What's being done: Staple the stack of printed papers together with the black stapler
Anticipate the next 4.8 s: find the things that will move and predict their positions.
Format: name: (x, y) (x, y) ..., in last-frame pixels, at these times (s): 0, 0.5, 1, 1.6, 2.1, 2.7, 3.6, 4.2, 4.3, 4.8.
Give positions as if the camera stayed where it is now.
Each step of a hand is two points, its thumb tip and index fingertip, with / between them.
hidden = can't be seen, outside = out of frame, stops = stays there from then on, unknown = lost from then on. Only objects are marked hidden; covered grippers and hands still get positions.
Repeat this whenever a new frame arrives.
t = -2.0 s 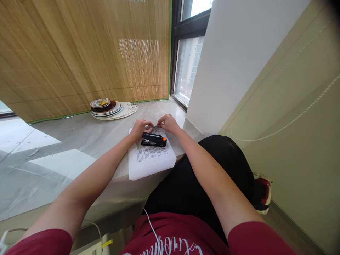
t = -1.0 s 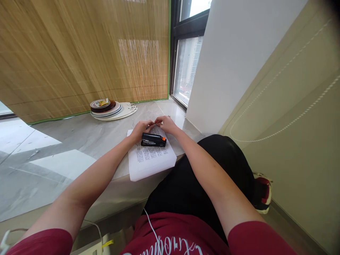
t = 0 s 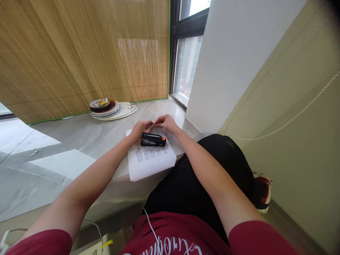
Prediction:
black stapler with orange button: (154, 140) (154, 140) (154, 140) (154, 140) (175, 120) (170, 125) (167, 126) stops
left hand: (155, 126)/(154, 127) (154, 125)/(154, 126) (153, 129)/(154, 128) (154, 134)/(157, 133) (155, 132)/(157, 126) (158, 136)/(161, 128) (155, 132)/(159, 126) (156, 138)/(163, 133) stops
right hand: (155, 126)/(155, 125) (156, 118)/(158, 123) (162, 123)/(156, 121) (148, 139)/(149, 135) (175, 122)/(171, 117) (170, 128)/(164, 122) (163, 127)/(160, 126) stops

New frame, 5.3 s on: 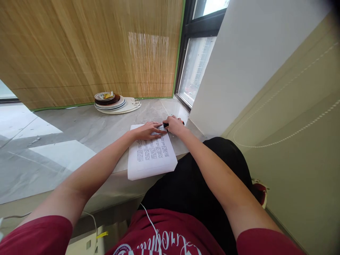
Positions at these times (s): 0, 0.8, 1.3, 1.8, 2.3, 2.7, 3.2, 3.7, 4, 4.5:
black stapler with orange button: (171, 125) (178, 113) (158, 130) (159, 133) (159, 133) (159, 133) (159, 133) (168, 113) (167, 102) (161, 127)
stack of printed papers: (151, 151) (151, 151) (154, 148) (164, 149) (135, 162) (155, 154) (152, 149) (153, 149) stops
left hand: (160, 137)/(167, 134) (159, 130)/(163, 127) (138, 110)/(141, 114) (135, 109)/(139, 113) (122, 102)/(124, 107) (141, 110)/(142, 115) (150, 128)/(156, 125) (151, 124)/(154, 124) (154, 125)/(156, 124) (158, 128)/(161, 125)
right hand: (167, 128)/(164, 128) (174, 114)/(173, 113) (152, 131)/(150, 128) (164, 118)/(165, 116) (128, 131)/(123, 132) (153, 131)/(144, 133) (163, 119)/(165, 121) (172, 112)/(170, 111) (172, 102)/(170, 100) (168, 125)/(163, 122)

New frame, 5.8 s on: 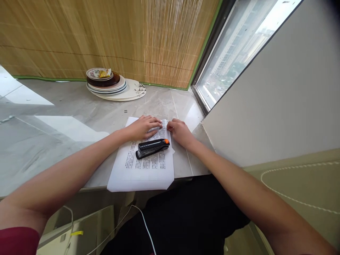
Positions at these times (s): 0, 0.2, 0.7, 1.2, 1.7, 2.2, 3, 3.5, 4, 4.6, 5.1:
left hand: (158, 132)/(163, 129) (156, 132)/(164, 129) (156, 135)/(167, 134) (156, 134)/(167, 134) (156, 134)/(164, 132) (156, 134)/(164, 132) (155, 128)/(160, 120) (157, 129)/(161, 122) (157, 122)/(157, 116) (155, 121)/(157, 117) (155, 126)/(159, 118)
right hand: (171, 129)/(167, 131) (173, 128)/(169, 130) (170, 127)/(166, 130) (169, 127)/(165, 130) (171, 129)/(167, 128) (172, 129)/(166, 129) (169, 131)/(168, 127) (167, 131)/(167, 124) (165, 132)/(165, 124) (169, 128)/(168, 124) (155, 158)/(151, 145)

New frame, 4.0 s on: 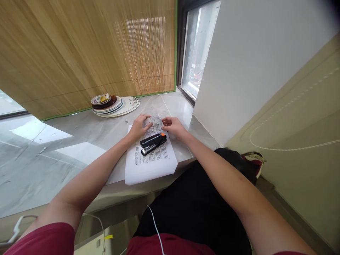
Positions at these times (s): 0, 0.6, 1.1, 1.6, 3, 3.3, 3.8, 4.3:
black stapler with orange button: (153, 144) (153, 144) (154, 145) (174, 111) (151, 137) (152, 136) (150, 136) (158, 122)
left hand: (153, 123)/(152, 118) (151, 122)/(152, 119) (152, 127)/(154, 120) (157, 133)/(158, 134) (115, 122)/(114, 120) (148, 127)/(152, 126) (139, 120)/(143, 118) (137, 113)/(147, 120)
right hand: (161, 129)/(160, 123) (163, 125)/(162, 122) (155, 149)/(150, 140) (173, 112)/(175, 108) (150, 139)/(147, 131) (163, 131)/(155, 129) (152, 136)/(151, 129) (162, 125)/(156, 120)

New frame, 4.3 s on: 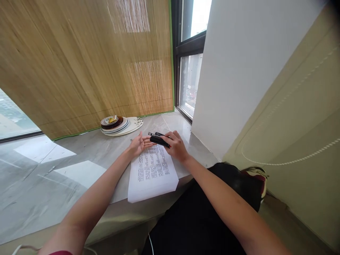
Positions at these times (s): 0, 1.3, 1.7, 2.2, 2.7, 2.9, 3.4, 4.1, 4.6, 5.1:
black stapler with orange button: (160, 140) (159, 155) (159, 155) (159, 155) (159, 155) (159, 155) (158, 155) (164, 144) (164, 146) (166, 143)
small strip of staples: (132, 140) (132, 140) (132, 140) hidden hidden hidden hidden (154, 144) hidden hidden
left hand: (142, 132)/(151, 138) (150, 137)/(150, 129) (152, 139)/(154, 132) (134, 142)/(139, 139) (129, 143)/(131, 142) (130, 143)/(132, 142) (150, 138)/(148, 136) (155, 147)/(155, 146) (158, 150)/(157, 148) (153, 140)/(153, 138)
right hand: (165, 143)/(159, 139) (153, 144)/(148, 140) (151, 139)/(151, 142) (174, 133)/(173, 133) (180, 132)/(175, 130) (177, 133)/(172, 132) (154, 163)/(149, 151) (162, 148)/(158, 142) (162, 150)/(159, 144) (164, 146)/(161, 140)

